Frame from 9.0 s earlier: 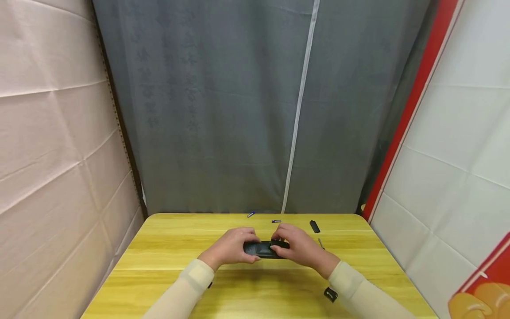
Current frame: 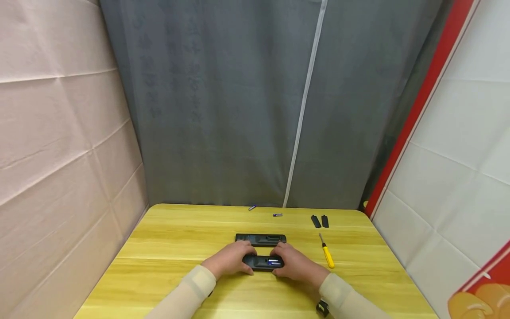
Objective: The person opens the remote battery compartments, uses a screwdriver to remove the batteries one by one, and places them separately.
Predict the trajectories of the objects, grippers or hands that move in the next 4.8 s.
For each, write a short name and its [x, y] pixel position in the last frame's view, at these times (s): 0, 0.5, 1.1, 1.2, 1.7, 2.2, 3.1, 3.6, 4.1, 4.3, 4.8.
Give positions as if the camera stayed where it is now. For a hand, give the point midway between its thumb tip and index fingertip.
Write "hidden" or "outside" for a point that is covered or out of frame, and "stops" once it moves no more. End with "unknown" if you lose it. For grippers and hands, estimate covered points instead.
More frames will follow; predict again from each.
right hand: [270, 269] [270, 269] [270, 268] [270, 268] [282, 256] [314, 240] [324, 242] [323, 250] [327, 246] stops

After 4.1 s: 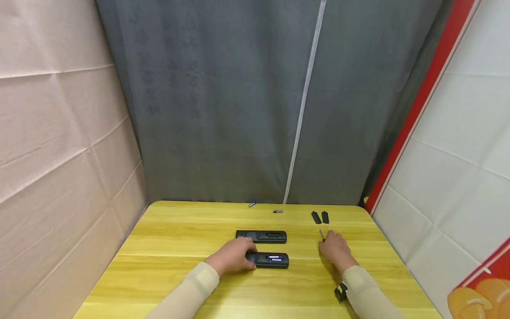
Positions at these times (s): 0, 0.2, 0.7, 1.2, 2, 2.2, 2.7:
yellow-handled screwdriver: [326, 245] [327, 244] [328, 244] [323, 244] [315, 245] [308, 247] [300, 258]
right hand: [327, 242] [328, 244] [329, 242] [322, 244] [310, 249] [302, 252] [296, 263]

